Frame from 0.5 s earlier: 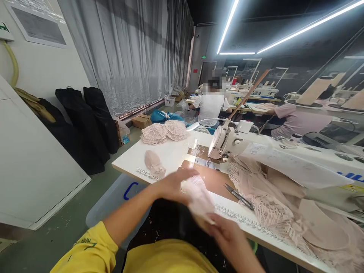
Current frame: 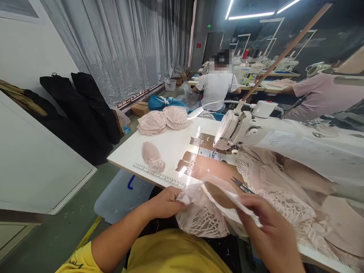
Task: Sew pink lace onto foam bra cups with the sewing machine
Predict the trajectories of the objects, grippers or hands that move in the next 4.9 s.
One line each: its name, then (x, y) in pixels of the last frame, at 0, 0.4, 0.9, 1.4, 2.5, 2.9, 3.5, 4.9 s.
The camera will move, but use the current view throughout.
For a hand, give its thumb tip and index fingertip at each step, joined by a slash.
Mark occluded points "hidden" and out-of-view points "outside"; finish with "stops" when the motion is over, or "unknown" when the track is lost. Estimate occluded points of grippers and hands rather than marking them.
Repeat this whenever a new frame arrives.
pink lace foam bra cup: (209, 211) (203, 240) (210, 205) (210, 197) (201, 196) (204, 194) (205, 193) (195, 167)
left hand: (192, 205)/(192, 213) (205, 239)/(219, 203) (211, 193)/(213, 188) (212, 173)/(198, 182) (205, 186)/(208, 165) (206, 178)/(207, 177) (211, 172)/(208, 174) (213, 158)/(214, 159)
right hand: (238, 208)/(238, 204) (212, 224)/(212, 231) (214, 188)/(208, 179) (217, 183)/(215, 191) (208, 179)/(208, 188) (208, 174)/(210, 183) (212, 170)/(213, 179) (225, 170)/(212, 164)

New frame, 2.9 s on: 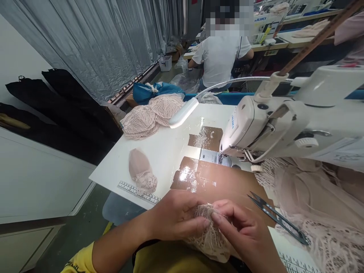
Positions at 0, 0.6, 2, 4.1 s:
pink lace foam bra cup: (208, 234) (209, 231) (197, 175) (141, 161)
left hand: (207, 224)/(210, 213) (215, 212)/(211, 210) (218, 171)/(221, 170) (125, 157)/(126, 158)
right hand: (211, 212)/(215, 225) (216, 204)/(220, 215) (237, 183)/(218, 173) (222, 178)/(216, 170)

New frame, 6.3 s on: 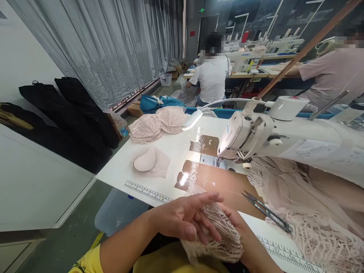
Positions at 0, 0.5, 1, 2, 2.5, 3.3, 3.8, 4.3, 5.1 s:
pink lace foam bra cup: (216, 235) (212, 225) (201, 216) (210, 221) (209, 223) (207, 219) (204, 215) (205, 213) (207, 212)
pile of pink lace and mesh garments: (310, 212) (310, 212) (310, 212) (310, 212) (310, 212) (310, 212) (347, 230) (355, 230) outside
left hand: (195, 238)/(223, 198) (186, 218)/(193, 213) (185, 188)/(200, 195) (210, 213)/(193, 208) (210, 204)/(197, 205) (216, 196)/(208, 203) (206, 191)/(196, 198) (206, 189)/(196, 198) (207, 191)/(198, 203)
right hand: (208, 212)/(201, 210) (229, 205)/(237, 211) (217, 213)/(216, 219) (213, 201)/(215, 212) (213, 196)/(211, 198) (217, 196)/(217, 204) (291, 204)/(267, 179) (320, 177)/(303, 163) (282, 186)/(281, 161)

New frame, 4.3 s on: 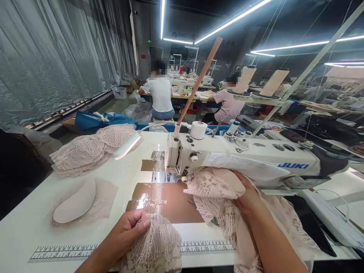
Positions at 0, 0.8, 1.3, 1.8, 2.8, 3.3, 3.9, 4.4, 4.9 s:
pink lace foam bra cup: (155, 246) (157, 241) (159, 241) (160, 241) (151, 185) (150, 190) (151, 181) stops
pile of pink lace and mesh garments: (245, 209) (249, 214) (249, 219) (251, 220) (227, 197) stops
right hand: (226, 175)/(218, 166) (210, 188)/(207, 168) (203, 167)/(204, 161) (204, 178)/(205, 167) (182, 194)/(175, 196) (180, 198)/(169, 194) (178, 191)/(168, 185) stops

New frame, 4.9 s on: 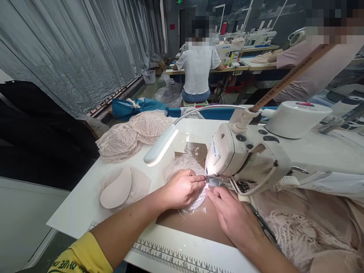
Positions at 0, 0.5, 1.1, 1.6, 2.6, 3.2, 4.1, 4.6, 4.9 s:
pink lace foam bra cup: (185, 179) (186, 176) (187, 232) (197, 224) (181, 195) (182, 198) (181, 196) (181, 197) (182, 200)
left hand: (202, 190)/(208, 185) (199, 187)/(205, 177) (188, 214)/(199, 207) (201, 211)/(209, 195) (196, 207)/(196, 203) (194, 203)/(193, 205) (198, 215)/(206, 213) (204, 214)/(209, 207) (203, 212)/(208, 204)
right hand: (222, 202)/(206, 191) (221, 201)/(206, 190) (220, 204)/(209, 196) (224, 205)/(208, 193) (224, 203)/(213, 196) (218, 221)/(205, 217) (223, 220)/(209, 214) (221, 219)/(210, 215) (221, 219)/(212, 216)

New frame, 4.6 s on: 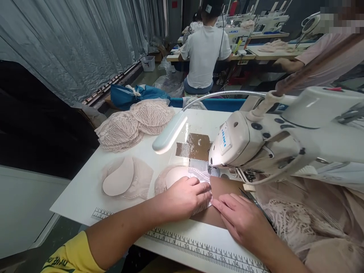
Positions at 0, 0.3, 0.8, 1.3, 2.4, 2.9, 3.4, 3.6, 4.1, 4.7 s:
pink lace foam bra cup: (183, 186) (184, 188) (185, 182) (185, 170) (184, 160) (187, 191) (187, 191) (187, 191) (186, 191) (188, 188)
left hand: (207, 202)/(211, 195) (205, 200)/(209, 193) (199, 192)/(209, 184) (198, 179)/(210, 173) (198, 174)/(207, 169) (201, 183)/(201, 178) (206, 185)/(210, 179) (206, 185)/(210, 179) (206, 188)/(210, 183) (206, 188)/(210, 179)
right hand: (222, 206)/(212, 203) (223, 207)/(213, 204) (222, 200)/(212, 197) (222, 190)/(210, 183) (213, 203)/(203, 201) (221, 190)/(213, 191) (218, 190)/(209, 184) (217, 191)/(208, 185) (220, 194)/(208, 185) (220, 188)/(210, 180)

